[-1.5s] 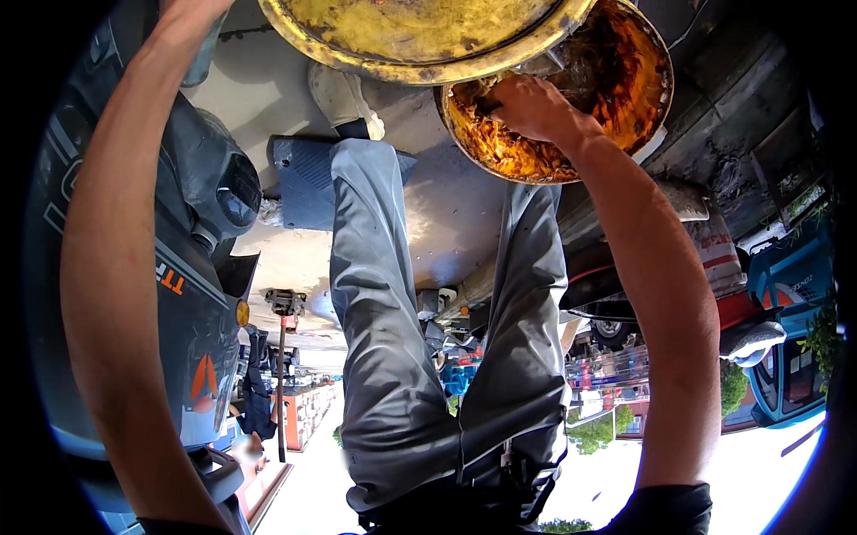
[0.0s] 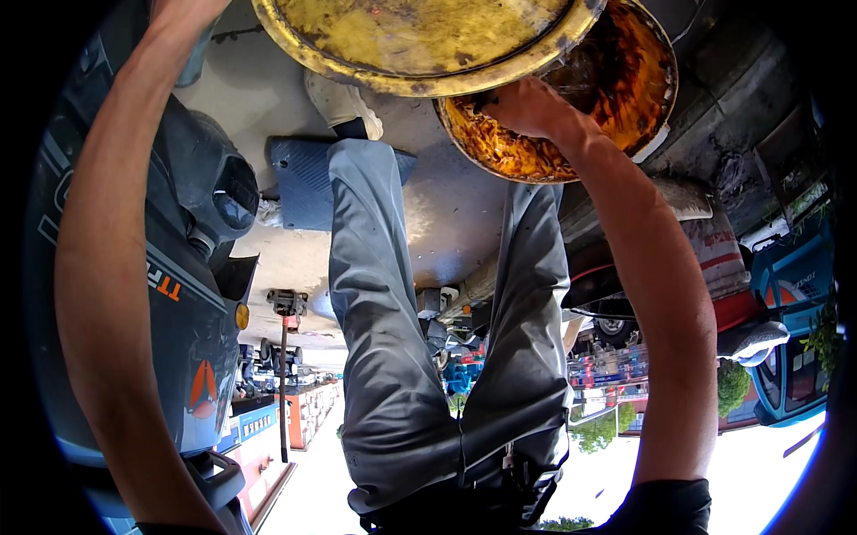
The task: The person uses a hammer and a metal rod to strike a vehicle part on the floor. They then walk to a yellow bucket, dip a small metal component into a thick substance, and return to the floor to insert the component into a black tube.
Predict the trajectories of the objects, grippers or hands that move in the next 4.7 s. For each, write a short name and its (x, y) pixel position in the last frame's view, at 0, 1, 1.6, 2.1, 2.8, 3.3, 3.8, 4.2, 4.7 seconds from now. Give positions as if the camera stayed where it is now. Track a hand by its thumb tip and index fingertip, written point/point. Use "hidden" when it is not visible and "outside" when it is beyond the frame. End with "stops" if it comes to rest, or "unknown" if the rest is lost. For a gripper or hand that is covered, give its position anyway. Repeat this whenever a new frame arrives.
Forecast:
yellow bucket lid: (428, 29) (427, 36) (436, 46) (440, 46) (444, 48) stops
small metal bearing ring: (482, 102) (504, 115) (515, 136) (514, 121) hidden hidden hidden hidden (516, 137)
right hand: (489, 110)/(503, 94) (503, 125)/(499, 98) (523, 145)/(514, 122) (518, 110)/(520, 120) (496, 119)/(504, 112) (493, 113)/(504, 111) (492, 113)/(493, 109) (495, 128)/(495, 107) (513, 148)/(514, 125)

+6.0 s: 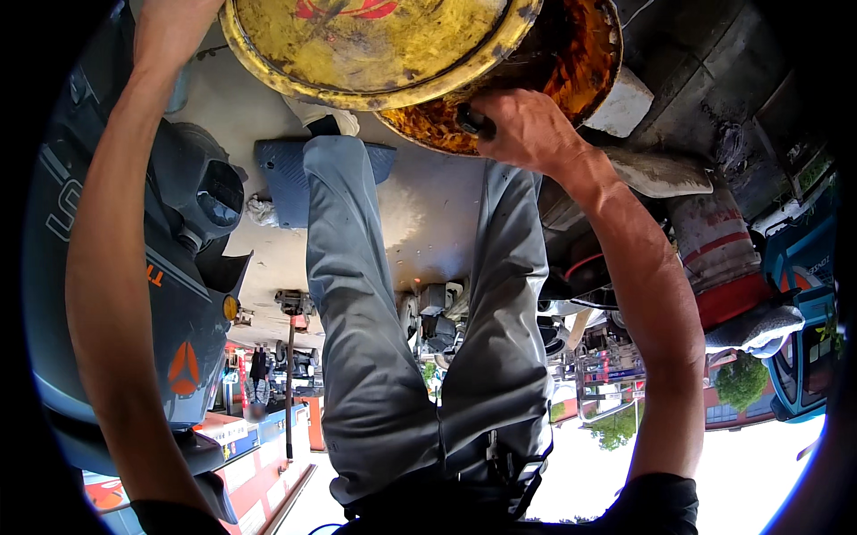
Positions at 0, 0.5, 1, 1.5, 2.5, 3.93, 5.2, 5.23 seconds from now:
yellow bucket lid: (380, 35) (379, 47) (396, 21) (417, 28) (428, 40) (507, 47) (475, 37) (475, 37)
small metal bearing ring: (473, 120) (494, 136) (551, 138) (526, 150) (543, 141) (661, 236) hidden hidden
short grey metal pipe: hidden hidden outside outside hidden (338, 24) (292, 433) (295, 430)
left hand: outside outside outside outside outside (356, 23)/outside (303, 431)/(291, 425) (309, 426)/(298, 420)
right hand: (482, 128)/(475, 104) (522, 149)/(511, 144) (580, 158)/(561, 163) (532, 171)/(529, 164) (553, 163)/(553, 163) (670, 270)/(657, 239) unknown

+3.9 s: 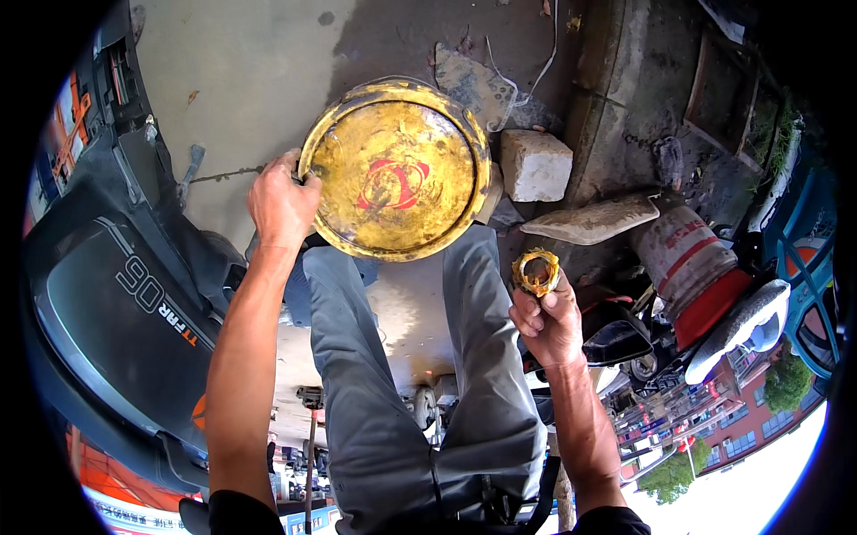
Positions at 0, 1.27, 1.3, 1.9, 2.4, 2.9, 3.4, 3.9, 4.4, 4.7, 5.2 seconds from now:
yellow bucket lid: (394, 174) (372, 174) (372, 174) (372, 174) (372, 174) (372, 174) (372, 174) (372, 174) hidden hidden hidden
short grey metal pipe: (300, 177) (293, 493) (296, 490) (206, 382) (86, 324) hidden hidden hidden hidden hidden hidden
left hand: (309, 175)/(300, 151) (302, 472)/(294, 469) (307, 469)/(300, 466) (235, 393)/(216, 368) (95, 310)/(99, 301) unknown

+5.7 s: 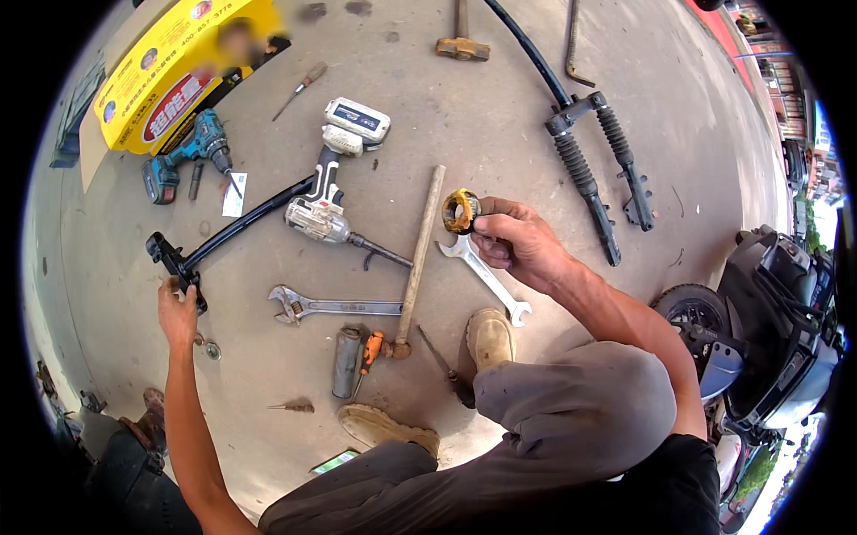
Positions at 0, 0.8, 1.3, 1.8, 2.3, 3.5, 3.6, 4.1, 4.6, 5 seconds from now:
small metal bearing ring: (461, 211) (575, 111) (575, 123) stops
black steering stem tube with yoke: (234, 230) (234, 230) (234, 230) (234, 230) (224, 236) (185, 339) (287, 265) (526, 204) (544, 166) (543, 164)
left hand: (191, 287)/(176, 279) (184, 309)/(162, 290) (187, 296)/(166, 273) (187, 295)/(167, 273) (190, 271)/(174, 269) (165, 384)/(127, 388) (254, 401)/(231, 423) (465, 311)/(472, 284) (494, 234)/(489, 212) (494, 221)/(506, 205)
right hand: (478, 217)/(480, 223) (579, 119)/(577, 123) (582, 132)/(577, 136) (584, 142)/(577, 137) (547, 204)/(541, 193) (312, 247)/(287, 249) (368, 147)/(333, 191) (586, 186)/(515, 159) (549, 169)/(494, 157) (549, 129)/(508, 137)

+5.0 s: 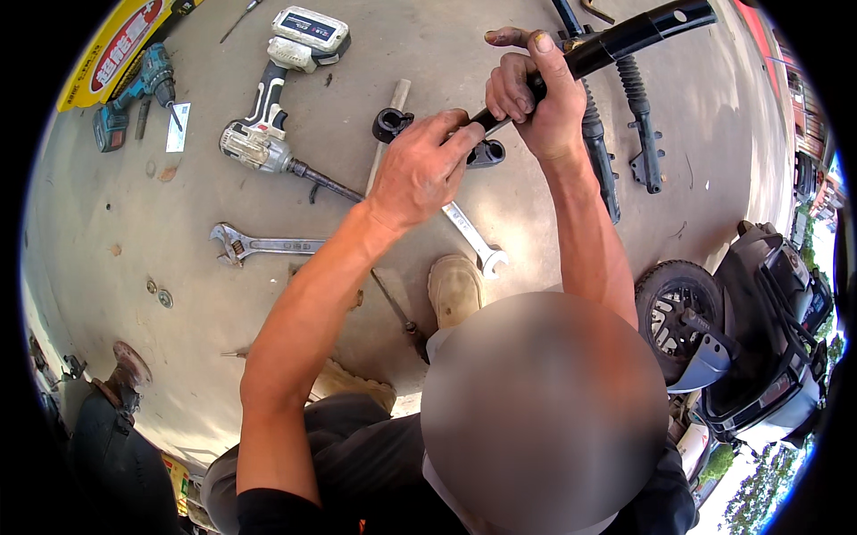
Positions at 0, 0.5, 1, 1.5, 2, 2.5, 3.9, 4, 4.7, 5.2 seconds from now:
black steering stem tube with yoke: (536, 87) (516, 87) (508, 83) (509, 78) (508, 80) (506, 78) (506, 78) (506, 80) (496, 82) (502, 86)
left hand: (462, 147)/(478, 127) (447, 147)/(462, 138) (453, 143)/(470, 126) (451, 145)/(466, 130) (462, 139)/(468, 123) (462, 138)/(459, 122) (461, 136)/(460, 124) (461, 137)/(461, 128) (457, 214)/(457, 206) (439, 207)/(438, 198)
right hand: (542, 29)/(485, 39) (539, 21)/(483, 31) (535, 25)/(481, 33) (534, 22)/(482, 32) (534, 23)/(484, 33) (531, 19)/(483, 29) (532, 19)/(482, 28) (531, 19)/(482, 28) (528, 10)/(482, 20) (527, 23)/(483, 31)

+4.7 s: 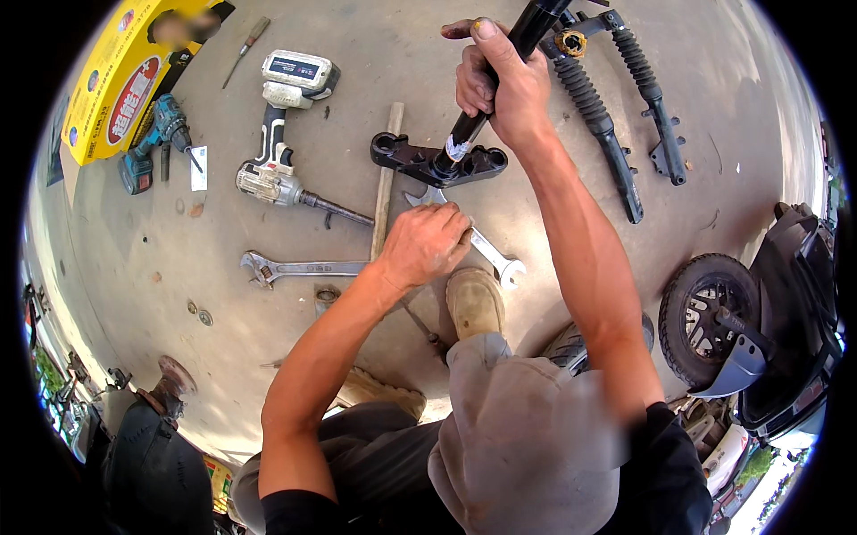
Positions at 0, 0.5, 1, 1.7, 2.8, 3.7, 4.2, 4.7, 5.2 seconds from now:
black steering stem tube with yoke: (489, 94) (490, 101) (515, 116) (549, 126) (523, 114) (478, 107) (477, 103) (473, 99) (470, 99)
left hand: (464, 231)/(461, 224) (446, 226)/(444, 217) (444, 181)/(438, 160) (477, 176)/(472, 164) (460, 177)/(453, 163) (448, 177)/(443, 169) (449, 178)/(444, 159) (446, 176)/(443, 164) (443, 173)/(439, 162)
right hand: (481, 20)/(446, 38) (480, 36)/(447, 50) (504, 69)/(478, 75) (568, 84)/(511, 89) (501, 82)/(475, 86) (443, 82)/(437, 87) (440, 76)/(433, 83) (433, 67)/(432, 77) (427, 61)/(428, 74)

